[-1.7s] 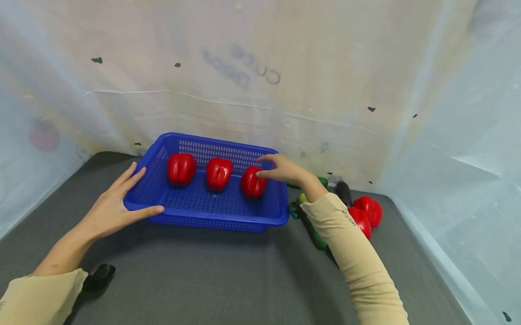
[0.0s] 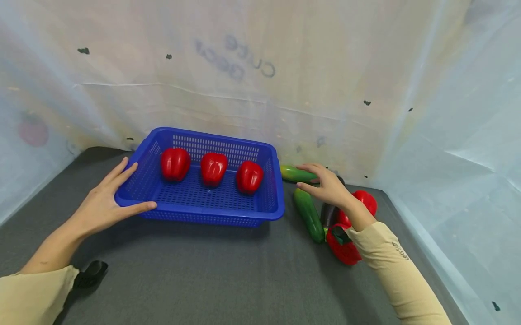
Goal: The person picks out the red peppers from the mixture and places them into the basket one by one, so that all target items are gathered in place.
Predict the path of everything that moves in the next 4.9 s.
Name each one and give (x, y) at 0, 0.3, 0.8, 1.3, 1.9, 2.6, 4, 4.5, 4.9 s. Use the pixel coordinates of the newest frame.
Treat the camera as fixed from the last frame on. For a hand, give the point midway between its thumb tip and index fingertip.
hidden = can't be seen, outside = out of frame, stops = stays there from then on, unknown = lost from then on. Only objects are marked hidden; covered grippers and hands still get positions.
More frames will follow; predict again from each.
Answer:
red bell pepper: (345, 218) (345, 218) (345, 218) (345, 218) (345, 218) (354, 219) (354, 226) (352, 222) (352, 221)
right hand: (293, 176) (303, 181) (321, 189) (331, 198) (341, 211) (346, 212) (352, 221) (346, 221) (347, 222)

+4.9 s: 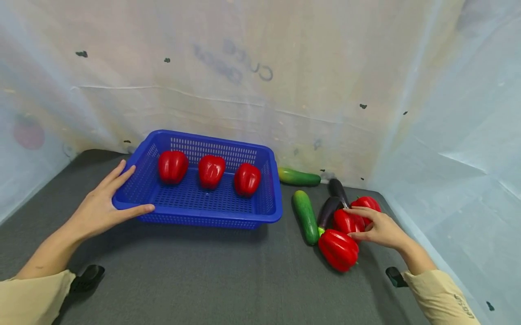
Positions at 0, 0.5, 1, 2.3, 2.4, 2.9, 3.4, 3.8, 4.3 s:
red bell pepper: (349, 223) (348, 208) (338, 195) (300, 176) (297, 172) (279, 167) (260, 164) (248, 162) (232, 161)
right hand: (344, 224) (343, 209) (334, 196) (297, 177) (294, 174) (275, 165) (254, 162) (242, 161) (223, 158)

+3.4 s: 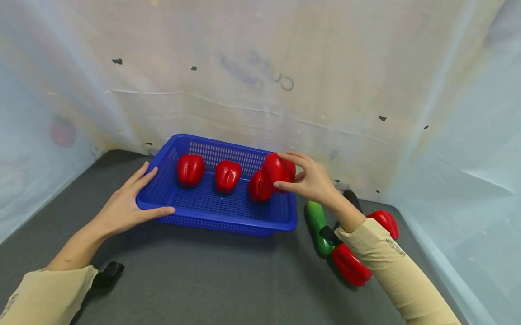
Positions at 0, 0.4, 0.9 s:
red bell pepper: (278, 172) (267, 169) (251, 167)
right hand: (272, 169) (259, 168) (241, 164)

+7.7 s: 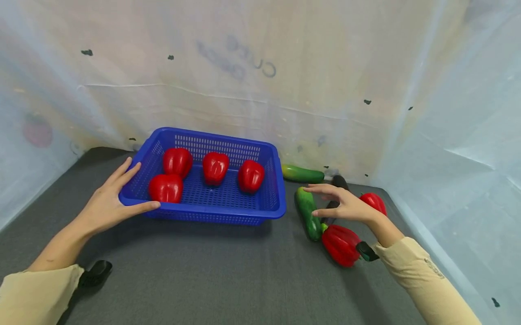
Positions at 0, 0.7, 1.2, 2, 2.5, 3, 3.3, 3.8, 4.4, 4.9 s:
red bell pepper: (341, 246) (341, 246) (342, 245) (343, 216) (329, 200) (319, 203) (312, 204) (298, 220) (295, 222) (304, 208)
green cucumber: (309, 214) (309, 214) (309, 214) (309, 214) (309, 214) (304, 214) (301, 213) (300, 200) (307, 196) (308, 199)
dark purple eggplant: (331, 210) (331, 210) (331, 210) (328, 216) (325, 221) (335, 222) stops
right hand: (306, 203) (319, 222) (326, 231) (336, 202) (327, 188) (321, 195) (314, 201) (294, 220) (289, 230) (299, 216)

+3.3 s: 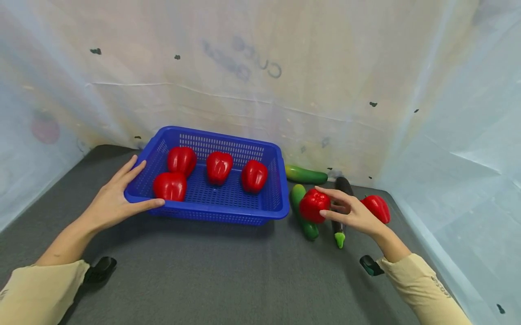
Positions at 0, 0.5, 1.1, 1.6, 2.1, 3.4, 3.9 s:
red bell pepper: (315, 206) (301, 221) (298, 223) (307, 209) (312, 174) (249, 163) (226, 180)
green cucumber: (304, 214) (303, 201) (310, 197) (311, 200) (311, 200) (311, 200) hidden
right hand: (317, 202) (297, 221) (291, 231) (302, 217) (306, 184) (243, 170) (221, 187)

